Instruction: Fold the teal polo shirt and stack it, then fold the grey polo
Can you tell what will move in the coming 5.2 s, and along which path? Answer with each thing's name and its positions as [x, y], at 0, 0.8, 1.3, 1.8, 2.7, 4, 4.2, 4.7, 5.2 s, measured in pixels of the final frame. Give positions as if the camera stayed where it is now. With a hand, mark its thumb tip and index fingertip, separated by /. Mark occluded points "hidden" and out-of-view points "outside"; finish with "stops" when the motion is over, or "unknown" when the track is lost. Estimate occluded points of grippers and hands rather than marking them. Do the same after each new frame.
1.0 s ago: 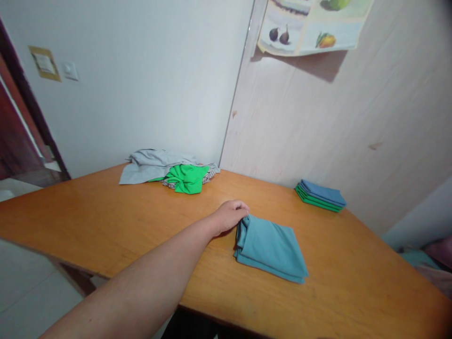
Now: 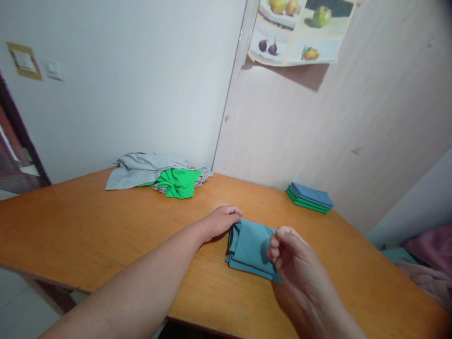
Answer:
folded teal polo shirt: [254, 247] [259, 249] [255, 249] [257, 250] [259, 250] [256, 235] [255, 222] stops
left hand: [239, 221]/[244, 219] [236, 225]/[243, 225] [237, 223]/[245, 223] [237, 218]/[241, 222] [240, 224]/[245, 225] [226, 237]/[231, 240] [229, 240]/[232, 240] [234, 240]/[236, 242] [236, 239]/[238, 243]
right hand: [279, 231]/[281, 240] [273, 223]/[267, 220] [262, 233]/[264, 225] [265, 232]/[266, 223] [276, 244]/[271, 238] [263, 248]/[258, 240] [243, 248]/[240, 242] [245, 244]/[246, 242] [248, 244]/[247, 242]

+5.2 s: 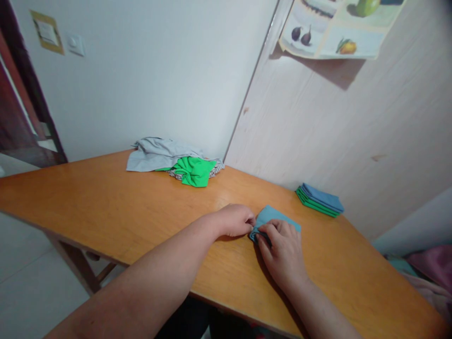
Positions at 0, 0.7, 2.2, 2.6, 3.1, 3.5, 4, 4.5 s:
folded teal polo shirt: [270, 216] [269, 214] [273, 221] [274, 220] [275, 223] [276, 225] [282, 226] [284, 227]
left hand: [249, 230]/[250, 234] [251, 224]/[249, 228] [263, 237]/[262, 225] [267, 240]/[263, 230] [257, 235]/[260, 232] [256, 236]/[256, 233] [277, 245]/[282, 246] [274, 245]/[279, 248]
right hand: [261, 236]/[260, 234] [258, 230]/[263, 232] [275, 236]/[274, 233] [274, 236]/[272, 239] [275, 242]/[271, 244] [285, 251]/[276, 249] [297, 253]/[288, 252] [309, 252]/[301, 250]

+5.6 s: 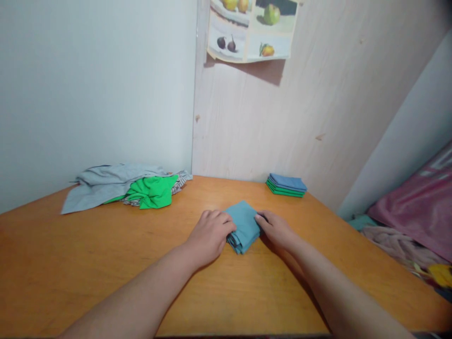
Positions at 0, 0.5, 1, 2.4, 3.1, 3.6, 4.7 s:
left hand: [226, 235]/[235, 234] [225, 225]/[232, 225] [229, 233]/[233, 233] [251, 228]/[247, 213] [254, 231]/[248, 215] [254, 234]/[249, 215] [242, 227]/[237, 210]
right hand: [256, 217]/[254, 217] [273, 218]/[269, 223] [265, 232]/[264, 240] [267, 226]/[269, 232] [262, 235]/[267, 240] [270, 218]/[270, 226] [242, 218]/[245, 209]

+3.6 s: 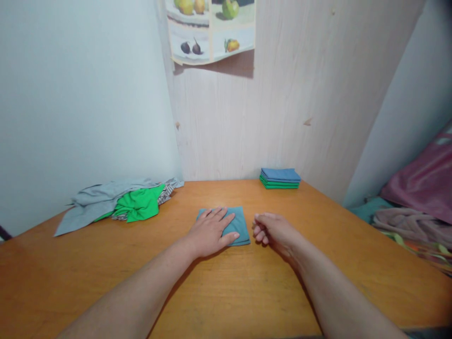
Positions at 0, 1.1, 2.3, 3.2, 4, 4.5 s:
folded teal polo shirt: [234, 226] [228, 229] [223, 230] [216, 231] [215, 231] [213, 233]
left hand: [237, 236]/[234, 216] [225, 230]/[222, 212] [203, 207]/[210, 206] [195, 218]/[197, 219] [198, 247]/[200, 246] [195, 245]/[193, 249]
right hand: [255, 217]/[255, 225] [227, 220]/[233, 210] [231, 214]/[237, 205] [215, 222]/[223, 211] [215, 219]/[222, 210] [209, 225]/[220, 209]

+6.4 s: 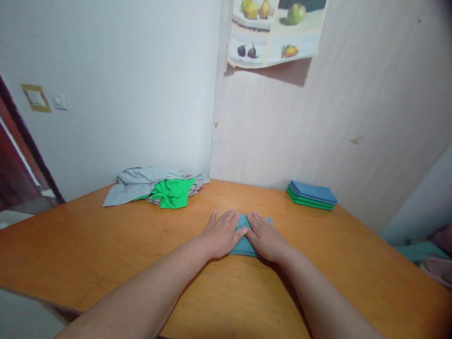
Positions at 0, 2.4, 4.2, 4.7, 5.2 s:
folded teal polo shirt: [244, 240] [259, 234] [265, 237] [260, 237] [261, 234]
left hand: [247, 231]/[241, 217] [253, 257]/[254, 248] [225, 206]/[229, 215] [242, 217]/[245, 224] [243, 225]/[247, 221]
right hand: [244, 229]/[248, 217] [296, 221]/[293, 226] [277, 244]/[276, 237] [272, 243]/[269, 236] [268, 241]/[269, 233]

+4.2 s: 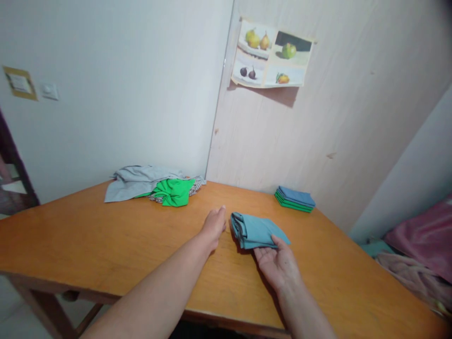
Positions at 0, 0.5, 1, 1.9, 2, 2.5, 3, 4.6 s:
folded teal polo shirt: [258, 232] [255, 232] [256, 229] [258, 219] [261, 218] [243, 232] [243, 242] [239, 243]
left hand: [225, 205]/[228, 213] [240, 214]/[242, 220] [241, 221]/[244, 218] [239, 217]/[245, 217] [239, 219]/[238, 217] [224, 201]/[249, 218] [238, 218]/[232, 218] [223, 218]/[221, 214]
right hand: [268, 237]/[268, 231] [264, 237]/[262, 231] [262, 234]/[262, 228] [264, 221]/[260, 215] [267, 218]/[264, 211] [257, 254]/[245, 230] [259, 250]/[254, 236] [244, 235]/[249, 224]

